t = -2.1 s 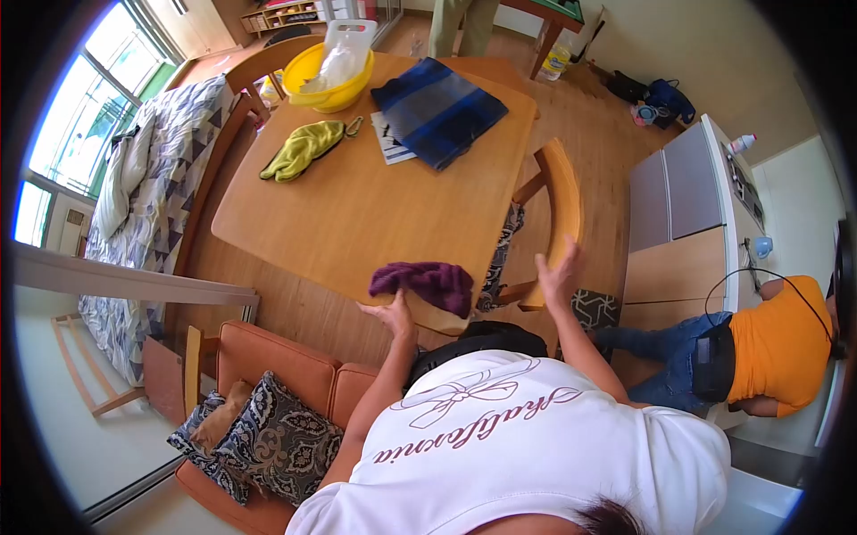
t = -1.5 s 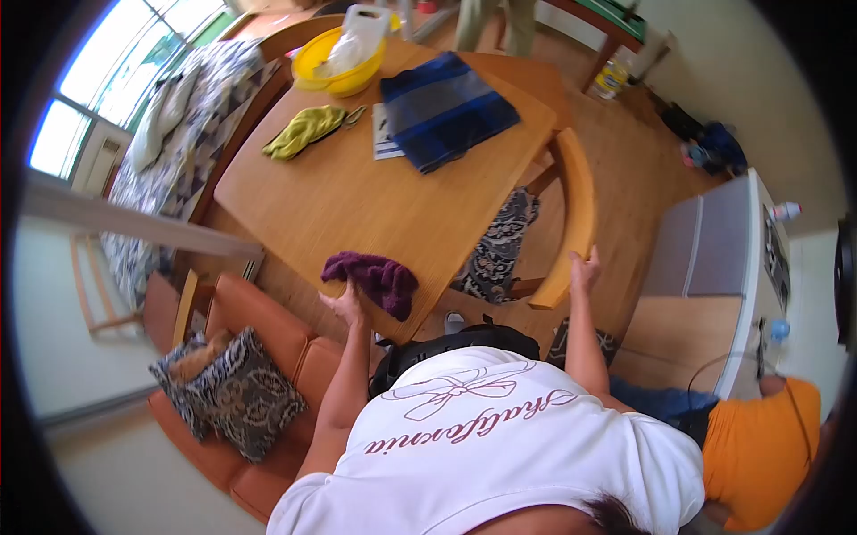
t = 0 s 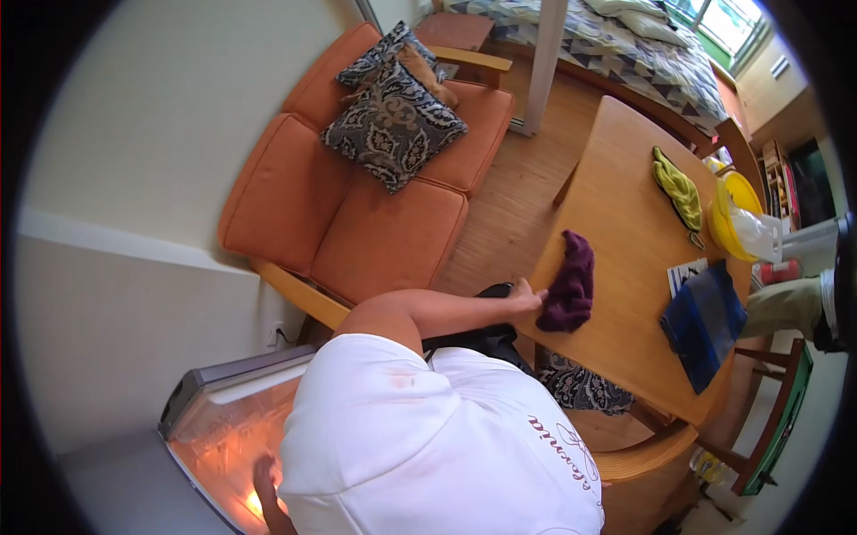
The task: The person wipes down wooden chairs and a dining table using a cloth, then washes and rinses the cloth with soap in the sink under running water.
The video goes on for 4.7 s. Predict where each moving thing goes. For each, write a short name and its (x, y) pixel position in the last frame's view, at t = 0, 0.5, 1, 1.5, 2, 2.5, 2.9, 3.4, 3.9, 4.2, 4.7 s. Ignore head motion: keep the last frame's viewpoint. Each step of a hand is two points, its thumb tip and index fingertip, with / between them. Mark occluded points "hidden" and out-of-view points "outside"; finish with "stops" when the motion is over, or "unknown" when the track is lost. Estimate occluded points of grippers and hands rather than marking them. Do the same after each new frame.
purple cloth: (570, 285) (570, 285) (570, 285) (561, 165) (566, 94) (562, 174) (552, 197) (564, 176) (576, 136) (541, 169) hidden
left hand: (547, 287)/(521, 279) (556, 328)/(530, 316) (529, 336)/(527, 332) (523, 199)/(524, 200) (500, 156)/(501, 159) (495, 148)/(497, 145) (499, 154)/(501, 136) (496, 147)/(498, 132) (462, 171)/(464, 169) (404, 168)/(400, 168) (405, 130)/(404, 137)
right hand: (593, 465)/(607, 480) (598, 461)/(609, 477) (599, 374)/(613, 363) (566, 181)/(564, 170) (571, 107)/(575, 105) (562, 181)/(565, 184) (552, 201)/(555, 203) (561, 181)/(567, 184) (558, 142)/(563, 141) (560, 179)/(561, 171) (522, 247)/(527, 251)

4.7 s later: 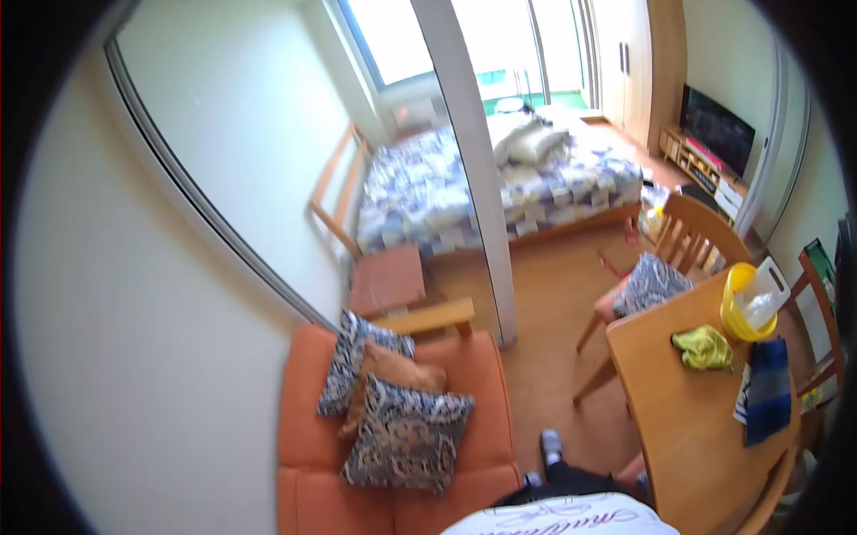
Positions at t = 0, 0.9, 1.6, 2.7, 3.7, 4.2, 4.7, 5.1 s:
purple cloth: hidden hidden hidden (518, 253) (533, 195) (521, 187) (494, 184) (494, 188)
yellow-green cloth with dark trim: (703, 348) (703, 348) (703, 348) (625, 229) hidden hidden hidden (687, 347)
left hand: (475, 507)/(473, 507) (471, 461)/(469, 464) (513, 440)/(506, 446) (527, 226)/(529, 229) (529, 171)/(529, 174) (513, 164)/(514, 168) (486, 174)/(479, 177) (500, 174)/(495, 184)
right hand: (623, 514)/(627, 510) (642, 457)/(644, 453) (673, 449)/(674, 452) (638, 204)/(631, 201) (638, 225)/(641, 230) (593, 202)/(594, 206) (487, 163)/(489, 165) (476, 170)/(476, 181)

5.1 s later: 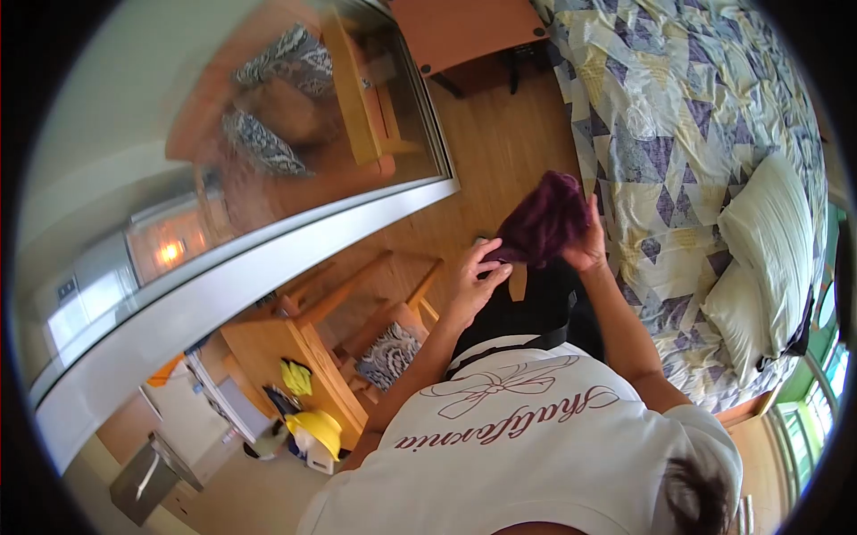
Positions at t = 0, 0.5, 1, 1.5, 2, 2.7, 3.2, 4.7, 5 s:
purple cloth: (544, 222) (536, 237) (454, 355) (438, 379) (414, 370) (413, 453) (424, 454) (340, 355) (354, 349)
wooden chair with patterned cushion: (388, 358) (388, 358) (388, 358) (413, 388) (403, 383) (410, 393) (405, 417) (429, 370) (429, 370)
left hand: (507, 264)/(496, 239) (472, 364)/(466, 353) (421, 472)/(426, 483) (439, 456)/(436, 455) (418, 431)/(421, 425) (438, 459)/(434, 464) (423, 476)/(428, 471) (375, 410)/(365, 404) (406, 436)/(399, 430)
right hand: (598, 191)/(555, 183) (567, 223)/(536, 220) (446, 329)/(437, 339) (416, 363)/(422, 369) (391, 356)/(397, 358) (414, 466)/(427, 457) (426, 462)/(429, 451) (334, 357)/(334, 349) (369, 354)/(364, 355)

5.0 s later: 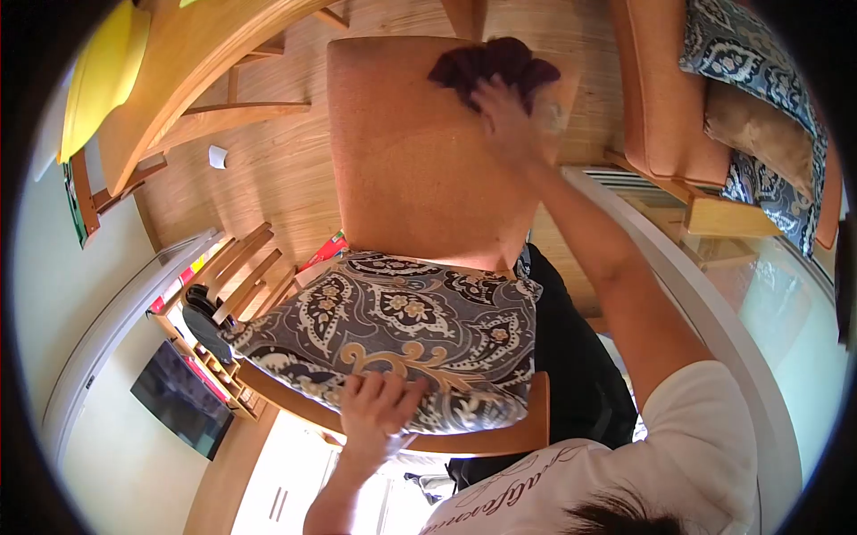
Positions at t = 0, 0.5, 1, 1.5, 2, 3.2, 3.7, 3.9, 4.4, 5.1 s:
purple cloth: (493, 71) (389, 69) (432, 200) (554, 130) (571, 84) (565, 125) (498, 264) (547, 208) (509, 106) (465, 89)
wooden chair with patterned cushion: (422, 241) (422, 241) (422, 241) (422, 241) (422, 241) (411, 179) (402, 189) (396, 190) (385, 220) (405, 222)
left hand: (416, 403)/(420, 380) (419, 394)/(421, 368) (418, 376)/(423, 358) (415, 180)/(414, 132) (422, 122)/(410, 64) (327, 389)/(292, 385) (294, 378)/(274, 372) (303, 377)/(282, 372) (283, 376)/(280, 376) (277, 370)/(290, 380)
right hand: (478, 111)/(470, 92) (400, 88)/(383, 79) (454, 214)/(436, 204) (549, 180)/(544, 154) (570, 105)/(574, 85) (572, 112)/(567, 113) (500, 264)/(500, 257) (560, 194)/(555, 191) (508, 114)/(517, 97) (474, 101)/(466, 87)

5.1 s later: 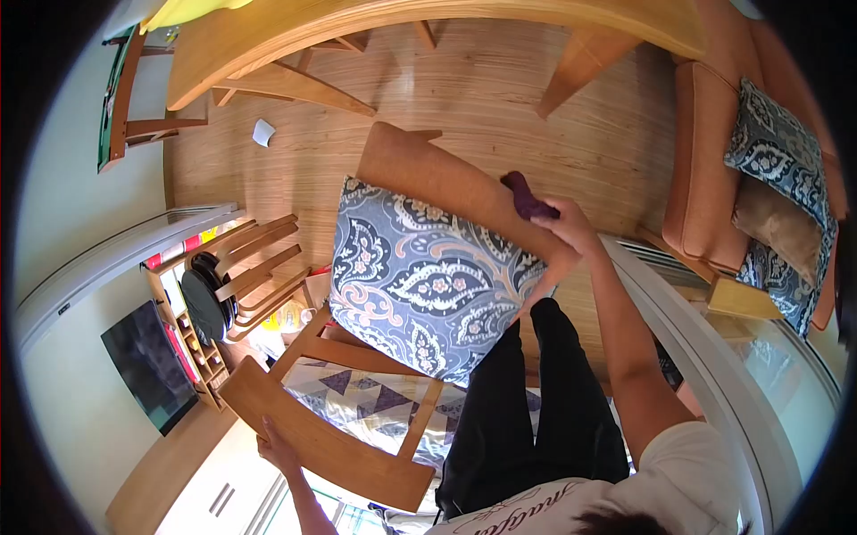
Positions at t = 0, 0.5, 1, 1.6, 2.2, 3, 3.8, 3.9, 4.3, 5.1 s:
purple cloth: (528, 199) (374, 123) (400, 131) (442, 138) (456, 129) (591, 199) (539, 192) (535, 191) (541, 233) (476, 296)
wooden chair with patterned cushion: (422, 292) (424, 294) (440, 301) (436, 282) (430, 259) (435, 271) (406, 264) (403, 263) (416, 250) (417, 271)
right hand: (532, 217)/(530, 196) (386, 150)/(372, 128) (383, 113)/(405, 135) (439, 125)/(443, 129) (442, 114)/(441, 120) (583, 185)/(580, 184) unknown

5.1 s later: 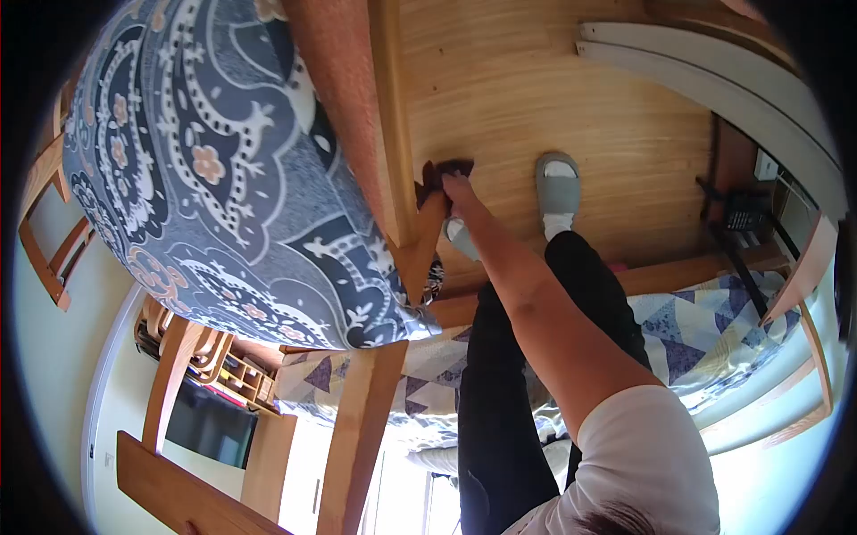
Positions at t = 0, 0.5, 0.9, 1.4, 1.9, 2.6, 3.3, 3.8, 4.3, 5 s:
purple cloth: (443, 178) (454, 214) (472, 273) (550, 206) (318, 397) (216, 226) (302, 281) (379, 225) (279, 307) (228, 246)
wooden chair with patterned cushion: (221, 194) (254, 193) (237, 231) (243, 216) (194, 192) stops
left hand: (188, 524)/(174, 503) outside/(214, 534) outside outside (265, 532)/(253, 522) (323, 360)/(292, 338) (344, 348)/(344, 334) (351, 356)/(356, 354) (360, 373)/(351, 360) (299, 371)/(287, 350)
right hand: (435, 169)/(437, 169) (461, 229)/(448, 237) (614, 310)/(600, 306) (602, 306)/(598, 294) (306, 389)/(296, 384) (224, 233)/(204, 216) (290, 286)/(290, 271) (384, 233)/(379, 218) (271, 310)/(270, 296) (226, 250)/(232, 238)

